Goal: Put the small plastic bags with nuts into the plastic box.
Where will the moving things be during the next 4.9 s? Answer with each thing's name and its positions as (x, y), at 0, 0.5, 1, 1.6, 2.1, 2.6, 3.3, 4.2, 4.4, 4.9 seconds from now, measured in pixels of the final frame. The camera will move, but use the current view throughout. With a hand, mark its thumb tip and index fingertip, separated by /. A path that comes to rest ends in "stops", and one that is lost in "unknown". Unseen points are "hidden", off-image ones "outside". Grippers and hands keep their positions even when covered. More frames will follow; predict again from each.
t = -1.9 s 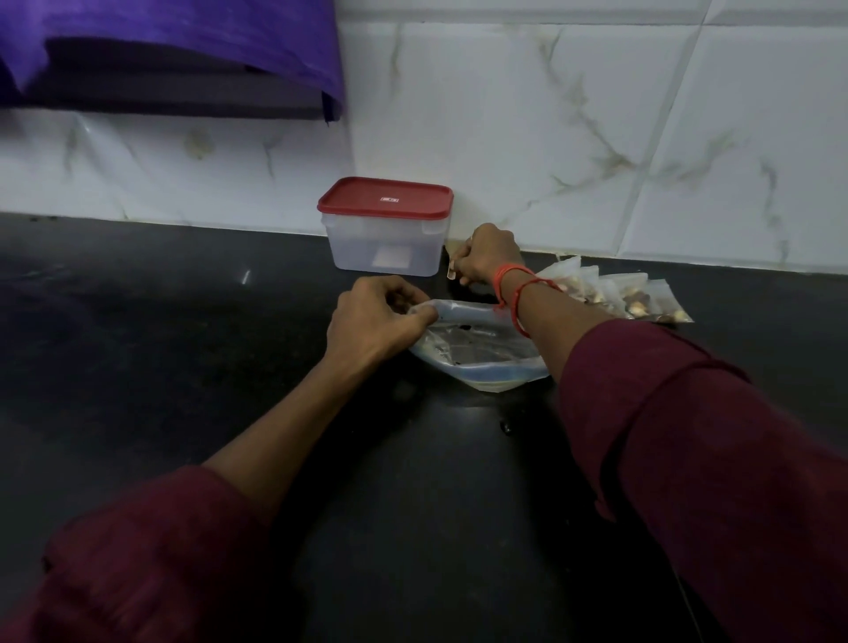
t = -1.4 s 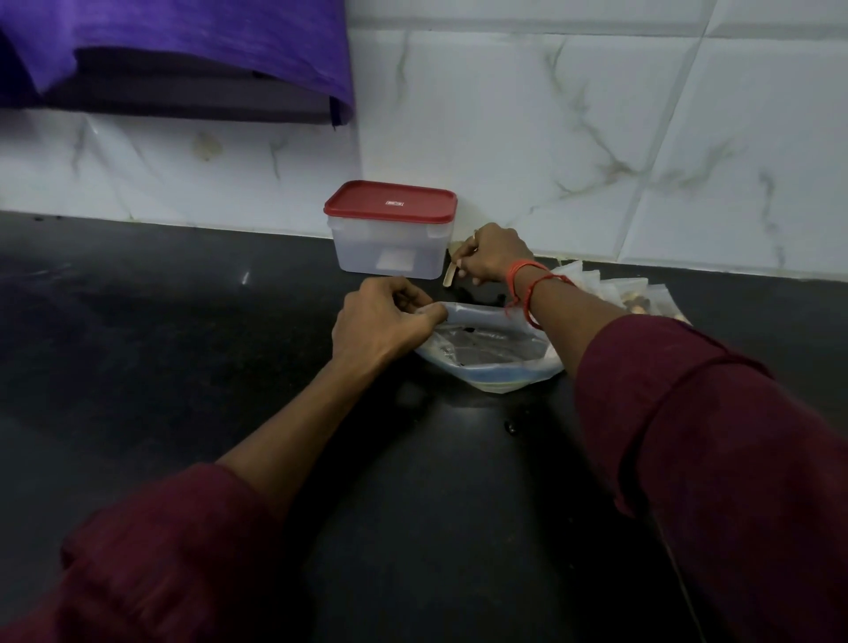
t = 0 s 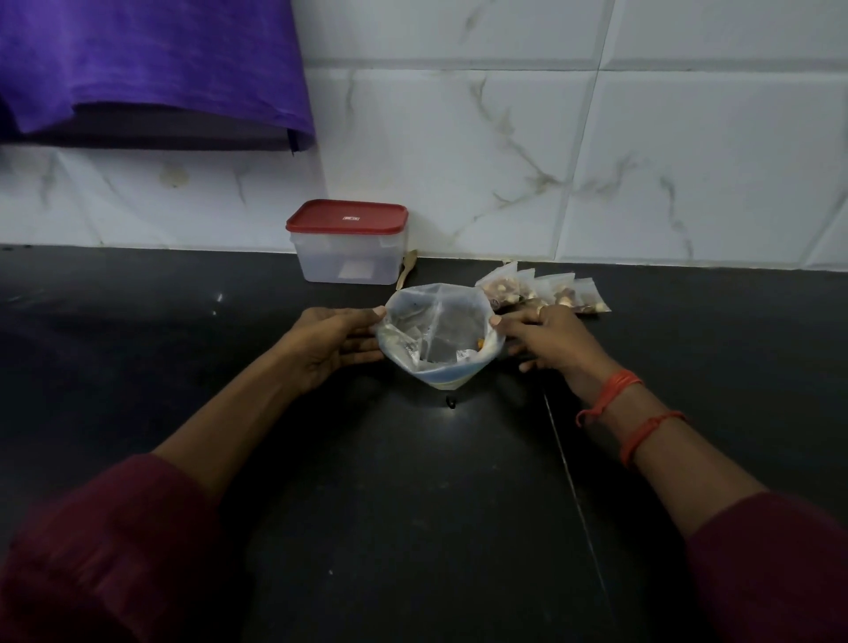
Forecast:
left hand: (385, 316)/(386, 321) (386, 319)/(386, 320) (358, 308)/(352, 298) (356, 313)/(354, 301) (398, 310)/(392, 322) (395, 307)/(391, 301) (390, 320)/(377, 310) (373, 339)/(376, 325) (372, 333)/(370, 320) (364, 310)/(360, 299)
right hand: (493, 322)/(492, 328) (487, 322)/(490, 312) (502, 316)/(494, 308) (491, 322)/(481, 314) (491, 324)/(482, 327) (464, 311)/(462, 320) (474, 331)/(496, 325) (511, 357)/(509, 330) (505, 335)/(511, 321) (494, 319)/(486, 306)

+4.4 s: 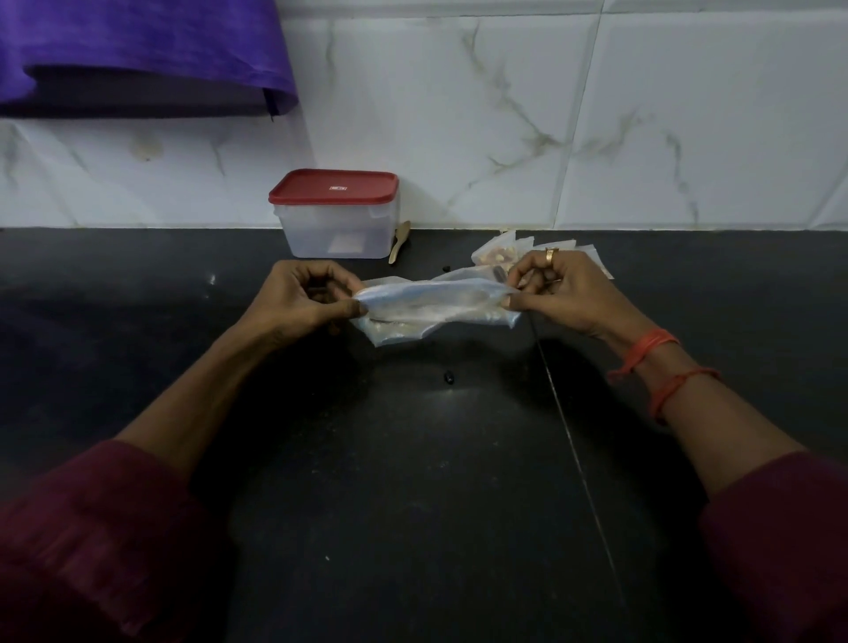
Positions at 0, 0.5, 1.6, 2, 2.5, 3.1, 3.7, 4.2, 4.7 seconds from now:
clear zip bag with blue seal: (435, 305) (421, 296) (437, 280) (434, 277) (434, 283) (440, 287) (429, 288) (431, 279) (433, 276)
left hand: (363, 309)/(361, 296) (353, 285)/(349, 274) (368, 283)/(371, 279) (373, 275)/(372, 276) (362, 286)/(349, 266) (362, 268)/(369, 270) (356, 266)/(366, 270) (359, 265)/(372, 269) (352, 262)/(369, 265)
right hand: (503, 307)/(510, 291) (492, 290)/(483, 277) (502, 268)/(503, 271) (502, 263)/(506, 255) (513, 281)/(511, 267) (519, 272)/(503, 277) (503, 267)/(497, 280) (505, 257)/(504, 267) (509, 256)/(499, 266)

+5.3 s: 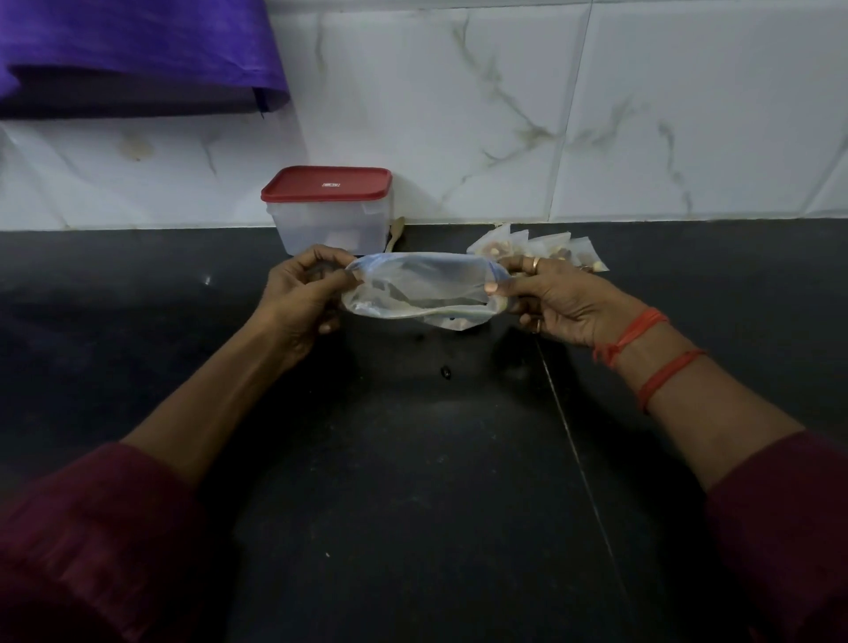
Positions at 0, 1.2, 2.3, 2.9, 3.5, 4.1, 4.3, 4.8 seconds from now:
clear zip bag with blue seal: (427, 289) (411, 282) (426, 304) (417, 302) (422, 303) (431, 292) (431, 290) (428, 275)
left hand: (359, 275)/(356, 271) (345, 275)/(329, 262) (401, 312)/(385, 298) (389, 327)/(393, 314) (364, 336)/(354, 326) (359, 315)/(356, 306) (356, 303)/(354, 295) (362, 278)/(354, 273)
right hand: (483, 291)/(486, 274) (500, 287)/(490, 278) (474, 332)/(436, 292) (453, 328)/(449, 315) (508, 322)/(494, 307) (517, 315)/(512, 300) (516, 294)/(513, 281) (497, 270)/(509, 261)

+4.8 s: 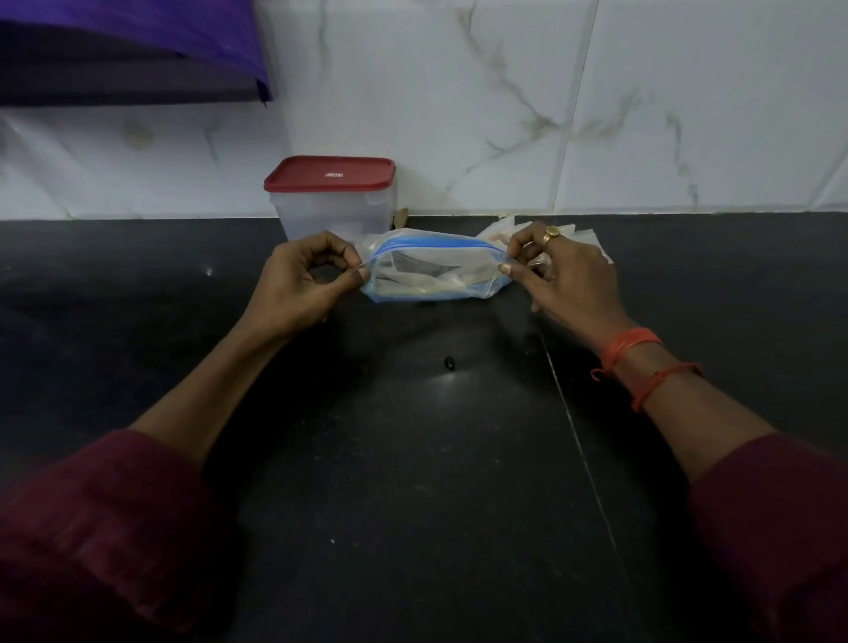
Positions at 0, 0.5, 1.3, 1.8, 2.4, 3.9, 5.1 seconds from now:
clear zip bag with blue seal: (432, 266) (444, 270) (425, 206) (422, 223) (426, 230) (428, 289) (431, 295)
left hand: (366, 269)/(358, 264) (371, 271)/(362, 254) (381, 247)/(386, 247) (413, 265)/(412, 274) (387, 265)/(379, 244) (364, 293)/(365, 277) (397, 321)/(390, 294)
right hand: (501, 261)/(514, 253) (518, 259)/(524, 248) (473, 257)/(472, 255) (440, 271)/(436, 266) (508, 214)/(511, 217) (506, 291)/(492, 285) (469, 315)/(458, 304)

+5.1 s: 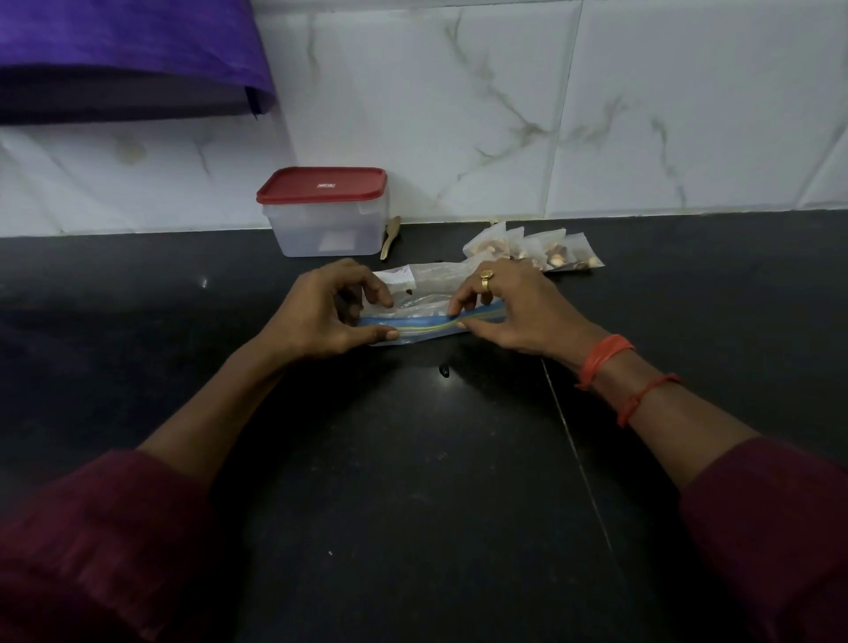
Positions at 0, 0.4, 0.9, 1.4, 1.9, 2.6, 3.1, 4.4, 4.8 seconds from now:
clear zip bag with blue seal: (424, 302) (430, 303) (429, 290) (419, 295) (424, 284) (422, 280) (428, 286) (415, 255) (402, 225)
left hand: (391, 330)/(384, 303) (395, 328)/(376, 317) (374, 295)/(362, 304) (362, 271)/(350, 302) (331, 286)/(354, 271) (352, 280)/(344, 275) (361, 278)/(351, 265) (358, 257)/(332, 244) (419, 263)/(430, 298)
right hand: (462, 322)/(451, 311) (464, 314)/(462, 297) (504, 294)/(481, 274) (504, 309)/(482, 282) (511, 299)/(500, 277) (499, 275)/(493, 268) (511, 276)/(486, 271) (497, 262)/(488, 249) (453, 272)/(452, 257)

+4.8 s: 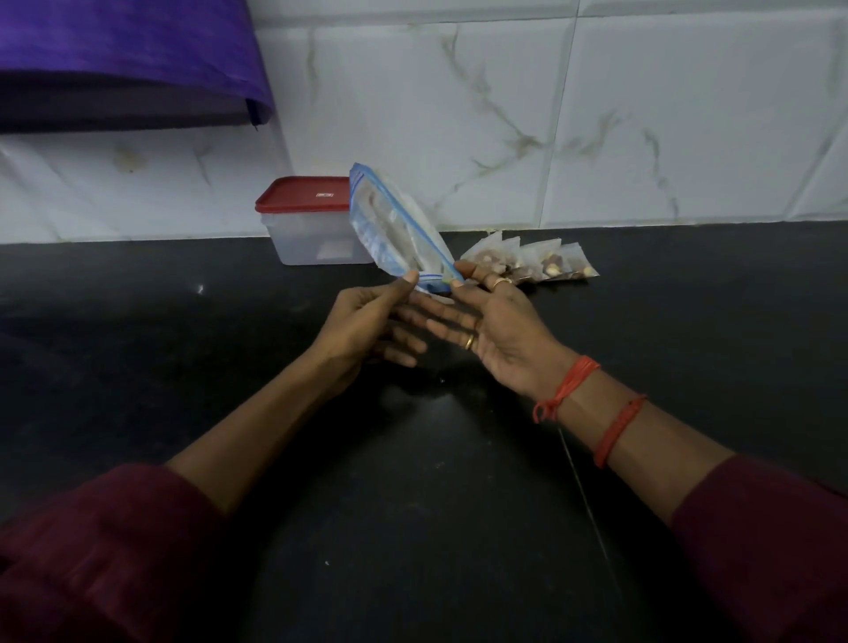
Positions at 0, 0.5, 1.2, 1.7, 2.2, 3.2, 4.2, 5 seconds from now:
clear zip bag with blue seal: (400, 235) (393, 250) (430, 282) (426, 288) (418, 292) (406, 326) (412, 345) (438, 328)
left hand: (416, 273)/(427, 307) (390, 284)/(387, 295) (372, 305)/(369, 287) (370, 295)/(365, 292) (365, 299)/(353, 294) (372, 233)/(372, 247) (397, 271)/(414, 257) (358, 277)/(359, 274)
right hand: (450, 281)/(449, 267) (451, 278)/(445, 274) (510, 270)/(500, 261) (491, 275)/(494, 277) (481, 288)/(484, 279) (502, 289)/(480, 288) (506, 283)/(491, 275) (539, 272)/(523, 256)

